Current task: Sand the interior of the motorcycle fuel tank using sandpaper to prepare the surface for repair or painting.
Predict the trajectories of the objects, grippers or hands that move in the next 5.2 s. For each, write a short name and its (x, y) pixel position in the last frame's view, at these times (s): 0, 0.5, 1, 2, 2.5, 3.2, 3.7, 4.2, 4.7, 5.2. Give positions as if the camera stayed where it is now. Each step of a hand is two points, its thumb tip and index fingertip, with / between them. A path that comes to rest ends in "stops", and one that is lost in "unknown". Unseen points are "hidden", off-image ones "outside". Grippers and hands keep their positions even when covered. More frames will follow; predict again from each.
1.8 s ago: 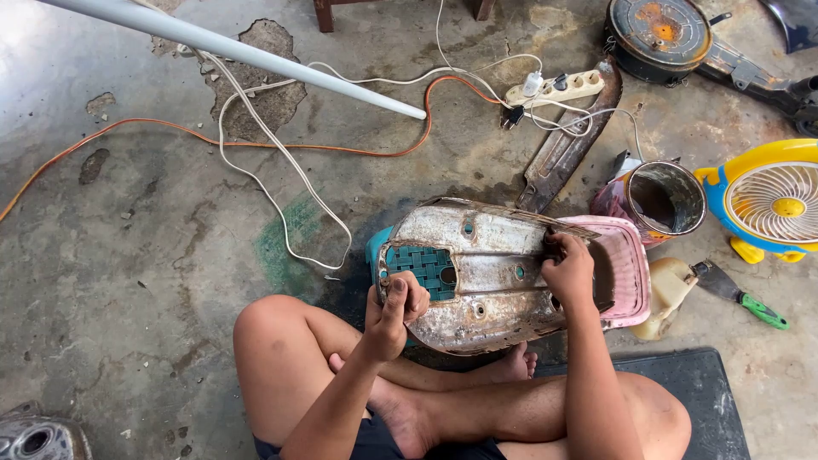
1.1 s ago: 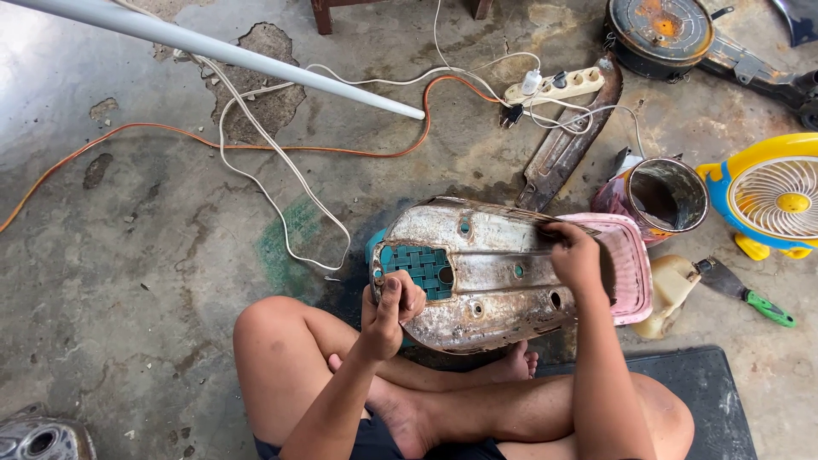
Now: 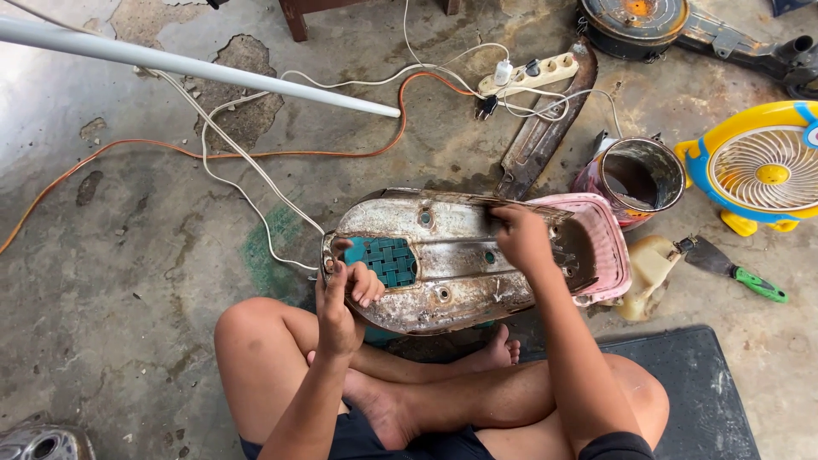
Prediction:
folded brown sandpaper: (496, 218) (534, 224) (461, 214) (529, 223) (569, 238) (542, 224) (525, 226) (516, 221) (505, 219) (525, 223)
left hand: (339, 262)/(354, 249) (327, 256)/(345, 259) (342, 261)/(356, 248) (343, 263)/(357, 242) (361, 267)/(369, 228) (367, 260)/(375, 222) (366, 262)/(373, 224) (363, 262)/(371, 227) (364, 259)/(384, 288) (367, 260)/(375, 302)
right hand: (499, 231)/(486, 215) (541, 236)/(528, 223) (471, 235)/(453, 210) (536, 243)/(527, 230) (576, 252)/(577, 241) (542, 238)/(541, 228) (518, 246)/(519, 220) (495, 239)/(500, 217) (482, 227)/(495, 213) (492, 221)/(517, 221)

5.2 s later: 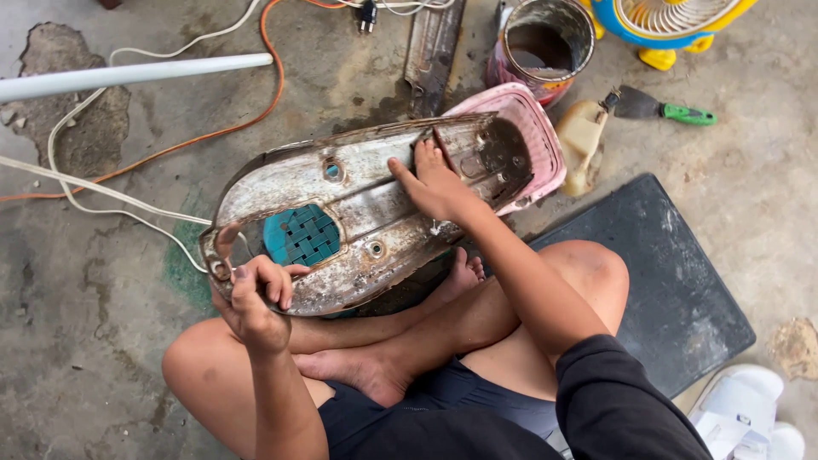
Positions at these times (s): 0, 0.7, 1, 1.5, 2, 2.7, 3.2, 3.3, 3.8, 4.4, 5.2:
folded brown sandpaper: (426, 146) (467, 127) (472, 122) (471, 120) (467, 129) (467, 132) (338, 172) (334, 176) (338, 164) (341, 164) (350, 167)
left hand: (246, 264)/(280, 302) (233, 260)/(272, 299) (248, 261)/(238, 226) (265, 259)/(253, 217) (264, 259)/(252, 217) (271, 261)/(259, 217) (281, 264)/(267, 218) (278, 264)/(266, 219) (283, 264)/(270, 221) (282, 267)/(268, 227) (276, 264)/(264, 222)
right hand: (385, 159)/(421, 146) (440, 116)/(473, 133) (451, 114)/(474, 127) (450, 115)/(485, 122) (440, 131)/(478, 125) (427, 134)/(471, 129) (324, 221)/(327, 180) (340, 207)/(323, 188) (353, 190)/(326, 167) (360, 197)/(335, 173) (373, 183)/(352, 171)

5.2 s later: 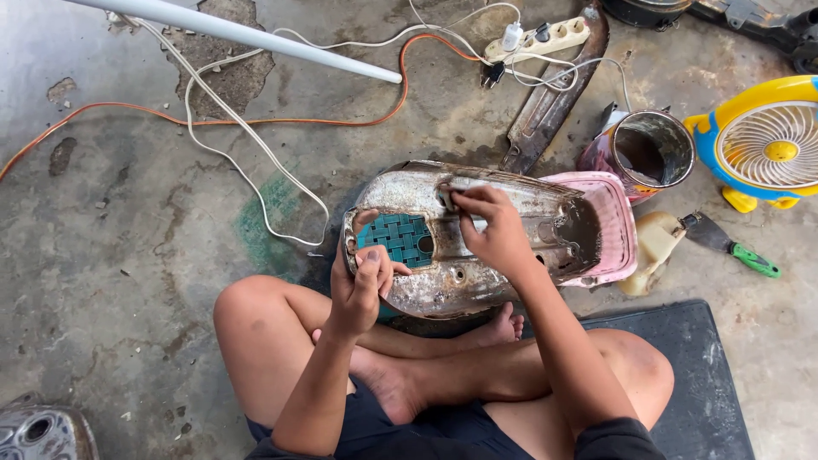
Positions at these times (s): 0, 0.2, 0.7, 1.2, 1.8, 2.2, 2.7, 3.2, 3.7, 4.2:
rusty metal fuel tank shell: (472, 239) (470, 238) (468, 232) (466, 230) (465, 231) (466, 229) (461, 224) (461, 223) (468, 228) (470, 230)
left hand: (372, 255)/(376, 215) (376, 253)/(379, 210) (373, 249)/(376, 205) (371, 245)/(374, 202) (374, 247)/(379, 203) (385, 248)/(387, 204) (371, 241)/(375, 199) (371, 238)/(374, 195) (380, 246)/(382, 202) (380, 249)/(383, 203)
right hand: (464, 217)/(451, 200) (463, 208)/(450, 192) (464, 214)/(447, 197) (462, 216)/(446, 200) (462, 218)/(445, 202) (460, 198)/(447, 183) (458, 209)/(443, 193) (461, 209)/(448, 194) (461, 200)/(448, 187) (461, 197)/(448, 185)

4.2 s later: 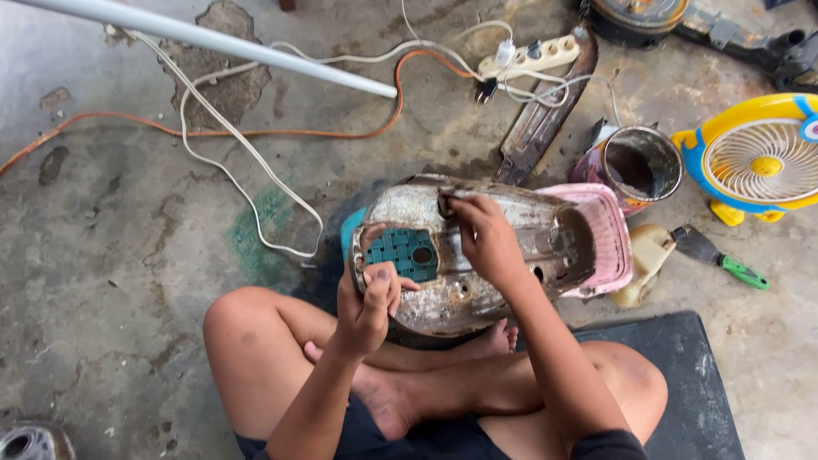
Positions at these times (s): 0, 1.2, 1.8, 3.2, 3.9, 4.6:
left hand: (382, 272)/(385, 226) (362, 268)/(368, 225) stops
right hand: (461, 217)/(449, 205) (453, 232)/(447, 211) (449, 238)/(437, 220) (447, 232)/(433, 220) (455, 223)/(446, 209) (454, 224)/(440, 210)

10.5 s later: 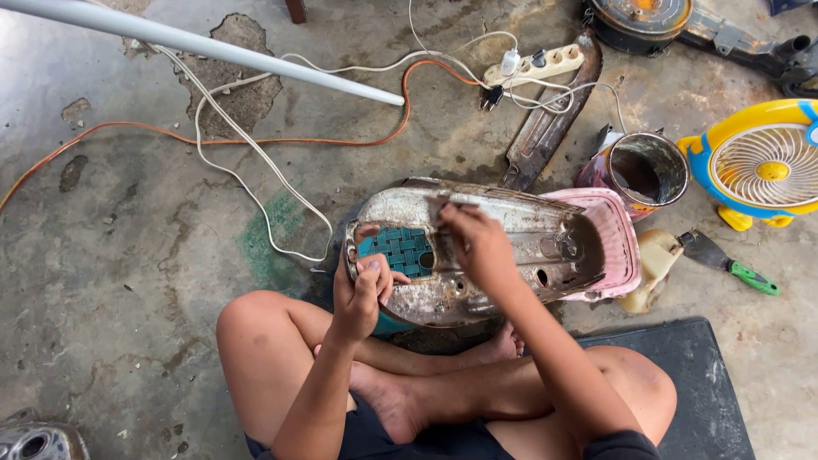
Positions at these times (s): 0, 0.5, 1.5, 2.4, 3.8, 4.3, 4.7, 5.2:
right hand: (450, 227)/(438, 215) (440, 240)/(424, 229) (453, 232)/(441, 218) (446, 243)/(431, 229) (453, 228)/(443, 213) (455, 230)/(445, 216) (442, 240)/(429, 229) (454, 236)/(443, 219)

